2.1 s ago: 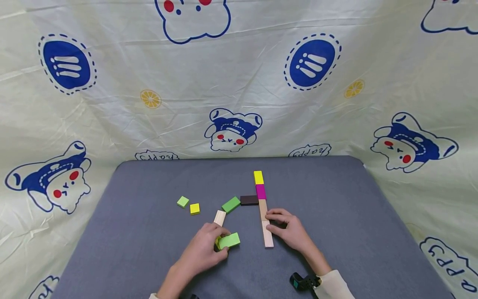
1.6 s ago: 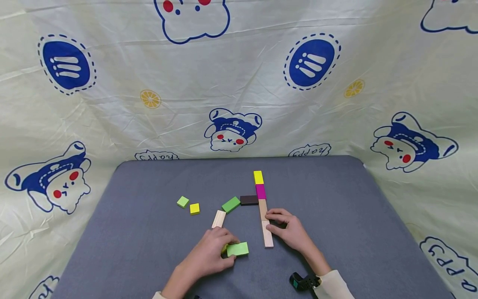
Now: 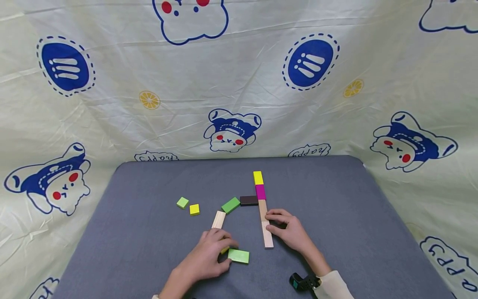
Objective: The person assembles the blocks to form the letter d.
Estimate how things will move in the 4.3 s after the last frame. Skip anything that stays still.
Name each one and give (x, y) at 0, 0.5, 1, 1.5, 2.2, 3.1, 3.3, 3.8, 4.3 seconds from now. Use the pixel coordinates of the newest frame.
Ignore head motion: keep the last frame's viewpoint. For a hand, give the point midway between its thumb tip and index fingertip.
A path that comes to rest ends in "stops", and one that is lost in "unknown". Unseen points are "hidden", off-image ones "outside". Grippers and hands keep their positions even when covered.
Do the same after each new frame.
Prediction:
left hand: (242, 251) (231, 246) (240, 251) (246, 253) (243, 240) (199, 201) (194, 200) stops

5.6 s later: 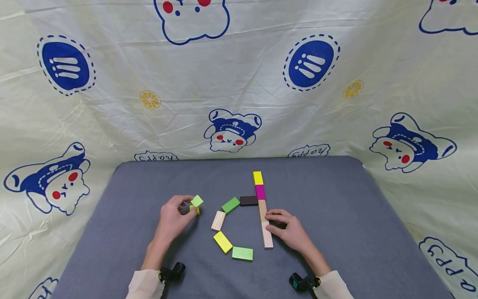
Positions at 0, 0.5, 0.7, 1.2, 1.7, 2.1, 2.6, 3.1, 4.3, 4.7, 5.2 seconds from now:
small light green cube: (196, 201) (215, 212) (222, 217) (238, 232) (248, 243) (254, 248) (260, 251) (261, 253) stops
left hand: (204, 203) (222, 213) (229, 218) (244, 232) (253, 243) (260, 248) (266, 250) (267, 252) (265, 252) (268, 250) (262, 230)

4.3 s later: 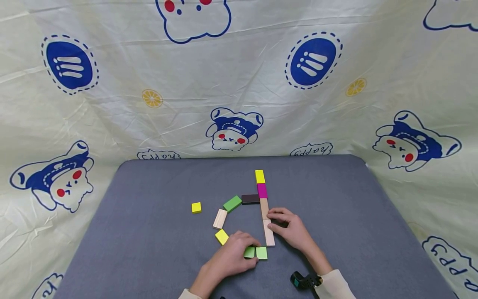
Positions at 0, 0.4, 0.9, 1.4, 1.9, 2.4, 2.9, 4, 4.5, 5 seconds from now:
left hand: (267, 251) (270, 248) (264, 228) (243, 211) (227, 203) (217, 201) (208, 198) (210, 205) stops

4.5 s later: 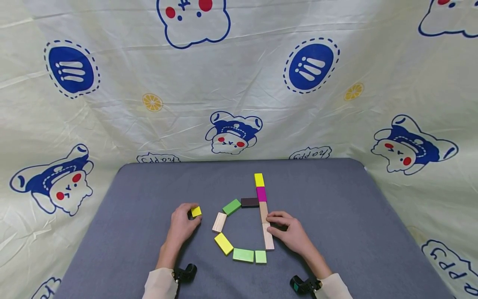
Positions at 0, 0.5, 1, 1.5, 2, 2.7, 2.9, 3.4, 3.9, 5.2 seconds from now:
small yellow cube: (196, 212) (196, 212) (196, 211) (202, 213) (216, 218) (234, 230) (238, 232) (255, 242) (268, 250) (272, 255)
left hand: (209, 210) (208, 210) (209, 209) (214, 211) (228, 217) (246, 230) (249, 232) (266, 242) (278, 250) (282, 256)

